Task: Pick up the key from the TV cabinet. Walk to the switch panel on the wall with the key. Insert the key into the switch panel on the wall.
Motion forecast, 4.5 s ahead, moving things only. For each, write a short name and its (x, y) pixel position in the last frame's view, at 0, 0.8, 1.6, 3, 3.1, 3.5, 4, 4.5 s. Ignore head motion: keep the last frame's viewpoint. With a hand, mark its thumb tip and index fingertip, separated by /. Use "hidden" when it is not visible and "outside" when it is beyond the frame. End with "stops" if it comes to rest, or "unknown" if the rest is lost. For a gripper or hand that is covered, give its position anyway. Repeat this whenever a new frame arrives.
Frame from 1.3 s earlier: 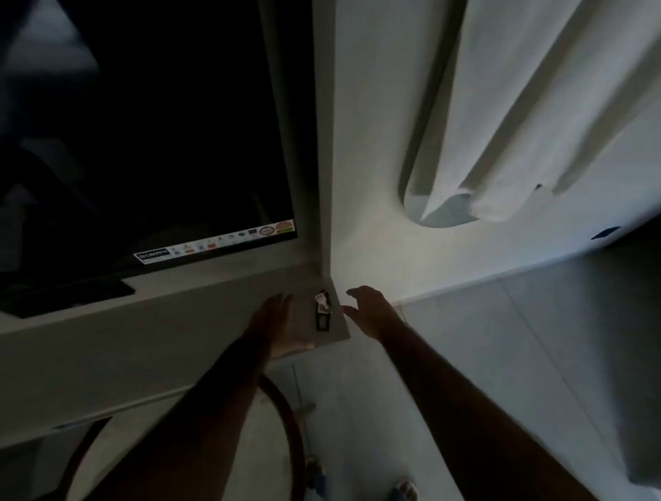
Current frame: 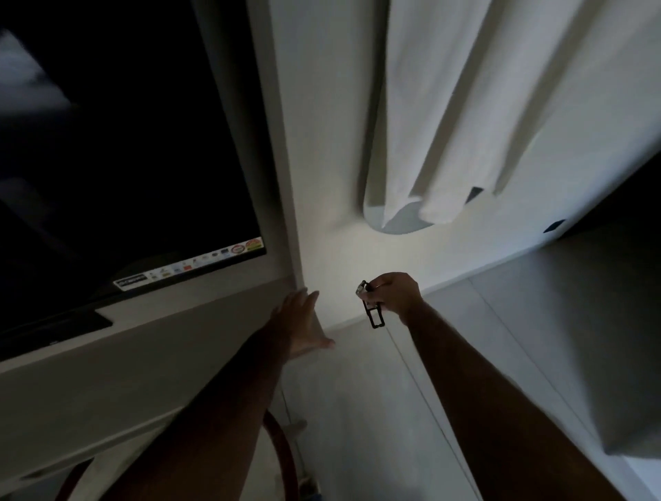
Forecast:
key with black fob and white tag: (370, 303) outside outside outside outside outside outside outside
left hand: (335, 344)/(315, 287) (647, 241)/(628, 145) outside outside outside outside outside outside
right hand: (360, 299)/(369, 298) outside outside outside outside outside outside outside

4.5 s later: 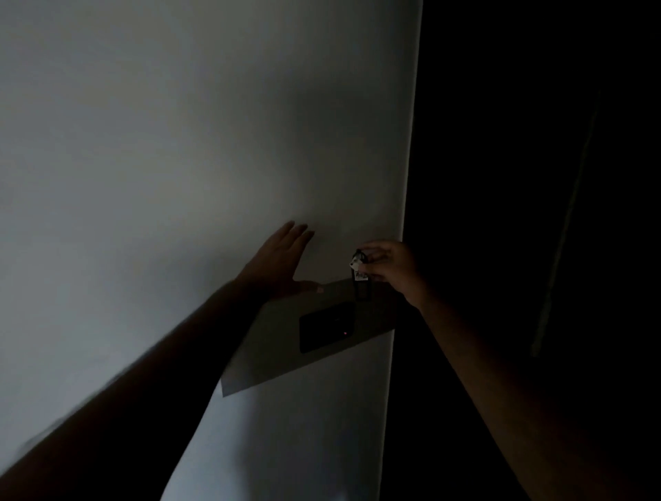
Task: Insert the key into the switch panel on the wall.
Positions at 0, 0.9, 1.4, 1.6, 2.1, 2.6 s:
key with black fob and white tag: (360, 273) (351, 285) (347, 294) (344, 299) (337, 307) (337, 308)
left hand: (322, 287)/(306, 228) (329, 262)/(292, 217) (327, 269)/(290, 221) stops
right hand: (359, 270)/(359, 250) (349, 283)/(347, 270) (346, 297)/(346, 280) (344, 302)/(345, 285) (340, 308)/(333, 292) (340, 310)/(333, 293)

